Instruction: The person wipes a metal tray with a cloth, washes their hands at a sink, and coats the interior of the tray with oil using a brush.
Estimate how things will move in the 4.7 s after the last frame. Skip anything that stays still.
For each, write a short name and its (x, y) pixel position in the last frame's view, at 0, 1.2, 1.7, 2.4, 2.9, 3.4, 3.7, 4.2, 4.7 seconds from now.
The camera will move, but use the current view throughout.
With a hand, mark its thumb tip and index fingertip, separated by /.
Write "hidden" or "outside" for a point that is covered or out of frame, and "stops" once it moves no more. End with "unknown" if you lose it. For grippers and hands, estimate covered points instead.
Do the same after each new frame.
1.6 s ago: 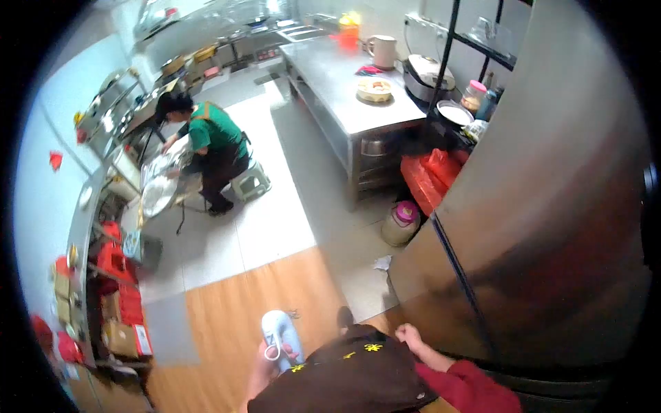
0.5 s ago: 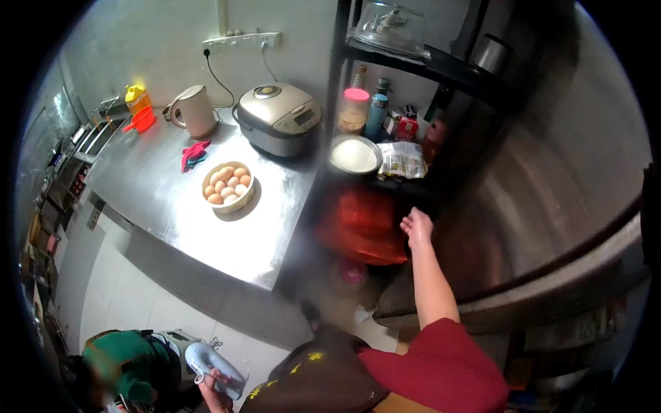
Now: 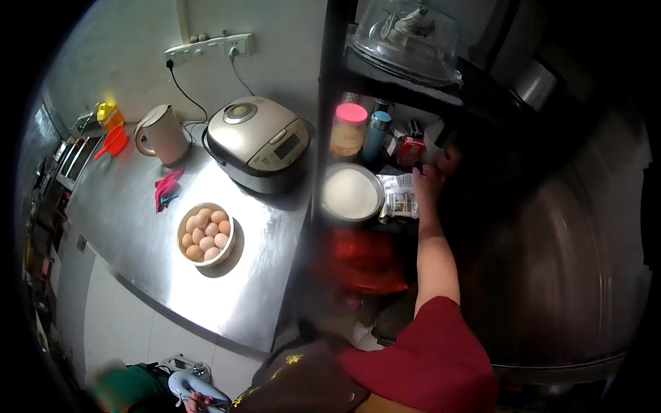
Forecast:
light blue hand mixer: (198, 392) (174, 357) (140, 335) (83, 309) (37, 216) (54, 197) (65, 209) (59, 235) (72, 206)
small red carton: (411, 149) (400, 147) (247, 283) (195, 174) (201, 180) stops
left hand: (191, 395)/(191, 388) (168, 356)/(172, 355) (152, 346)/(145, 342) (94, 326)/(89, 319) (38, 226)/(42, 222) (52, 198)/(55, 192) (69, 212)/(68, 202) (55, 232)/(58, 232) (71, 210)/(72, 208)
right hand: (417, 169)/(423, 164) (409, 148)/(421, 142) (257, 285)/(266, 256) (187, 177)/(204, 166) (154, 238)/(156, 238) (136, 198)/(134, 199) (156, 134)/(154, 136) (241, 47)/(241, 53) (228, 50)/(234, 50)

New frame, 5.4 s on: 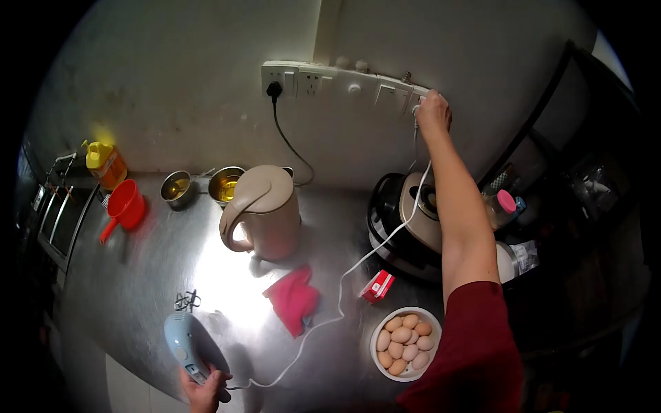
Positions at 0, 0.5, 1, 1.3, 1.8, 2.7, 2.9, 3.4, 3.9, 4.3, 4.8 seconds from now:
light blue hand mixer: (194, 351) (241, 352) (256, 346) (258, 350) (272, 367) (327, 355) stops
left hand: (216, 371)/(198, 356) (263, 381)/(252, 371) (280, 380)/(260, 354) (280, 386)/(261, 360) (293, 399)/(279, 380) (365, 391)/(353, 369) (347, 412)/(350, 407) outside outside outside outside
right hand: (421, 98)/(427, 100) (422, 102)/(424, 104) (419, 104)/(423, 104) (418, 100)/(423, 99) (421, 204)/(425, 196) (437, 372)/(437, 368) (424, 379)/(424, 383) outside outside outside (373, 405)/(376, 405)

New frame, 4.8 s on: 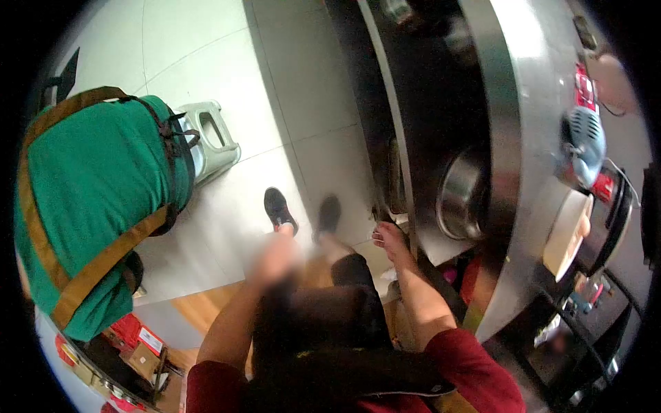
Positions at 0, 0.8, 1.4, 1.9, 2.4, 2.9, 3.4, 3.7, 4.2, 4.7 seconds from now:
shiny metal tray: hidden (395, 164) (362, 173) (338, 154) (298, 149) (287, 146) hidden hidden hidden hidden
left hand: (291, 249)/(286, 239) (350, 197)/(348, 193) (349, 167)/(354, 173) (291, 146)/(301, 158) (302, 184)/(290, 183) (341, 261)/(317, 256) unknown
right hand: (380, 224)/(378, 227) (404, 197)/(402, 190) (372, 213)/(370, 208) (392, 209)/(391, 203) (375, 175)/(353, 177) (414, 136)/(381, 142) unknown

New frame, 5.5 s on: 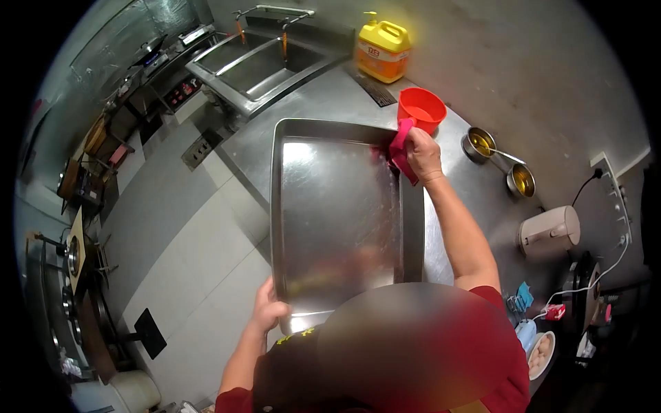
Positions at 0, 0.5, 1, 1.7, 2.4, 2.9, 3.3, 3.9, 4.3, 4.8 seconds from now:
pink cloth: (403, 150) (323, 131) (316, 294) (356, 184) (363, 207) (309, 293) (295, 205) (366, 245) (389, 239) (382, 286)
shiny metal tray: (346, 222) (360, 231) (347, 228) (341, 238) (342, 234) (350, 225) (353, 228) stops
left hand: (286, 309)/(292, 274) (294, 308)/(302, 270) (291, 295)/(293, 258) (295, 284)/(295, 266) (277, 263)/(298, 260) (279, 259)/(308, 257) (278, 263)/(306, 260) (308, 262)/(310, 256) stops
right hand: (409, 138)/(408, 136) (330, 121)/(329, 113) (332, 280)/(326, 280) (339, 202)/(341, 191) (367, 226)/(368, 220) (319, 307)/(317, 307) (293, 220)/(293, 218) (370, 265)/(364, 262) (393, 263)/(386, 252) (392, 295)/(390, 292)

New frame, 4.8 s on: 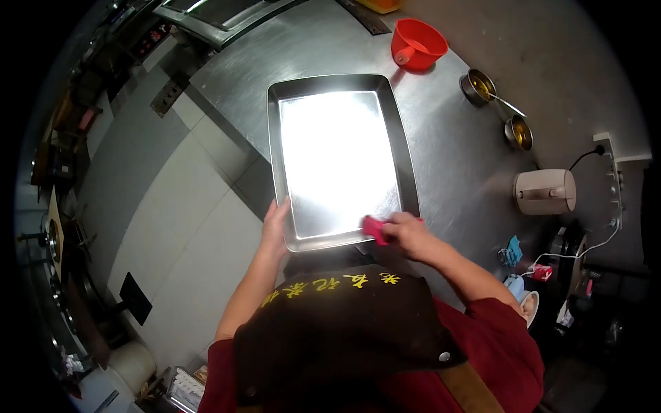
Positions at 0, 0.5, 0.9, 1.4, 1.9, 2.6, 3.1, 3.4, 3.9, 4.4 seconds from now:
pink cloth: (376, 228) (416, 225) (404, 128) (223, 98) (174, 59) outside (242, 8) (236, 8) (226, 7) (215, 7)
shiny metal tray: (342, 162) (341, 161) (341, 159) (337, 140) stops
left hand: (286, 198)/(293, 193) (288, 197)/(293, 193) (294, 208)/(292, 202) (183, 138)/(194, 127) (166, 62)/(172, 60) outside (244, 1)/(250, 6) outside/(251, 4) (234, 5)/(241, 8) (219, 9)/(226, 7)
right hand: (387, 239)/(384, 235) (418, 236)/(423, 231) (413, 126)/(416, 124) (223, 96)/(225, 93) (173, 46)/(175, 42) outside outside outside outside outside

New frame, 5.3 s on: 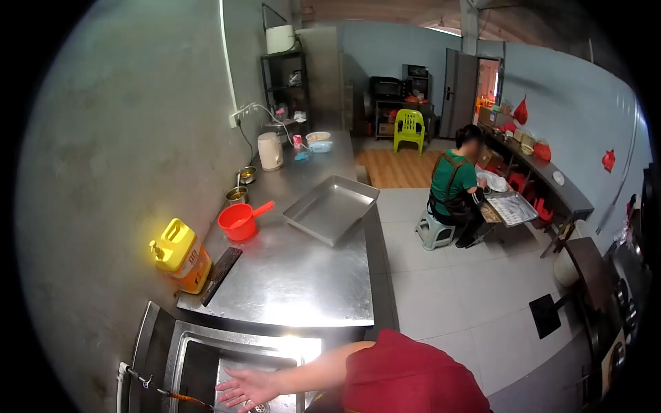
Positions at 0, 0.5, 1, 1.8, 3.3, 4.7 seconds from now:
pink cloth: hidden hidden hidden outside hidden (277, 387)

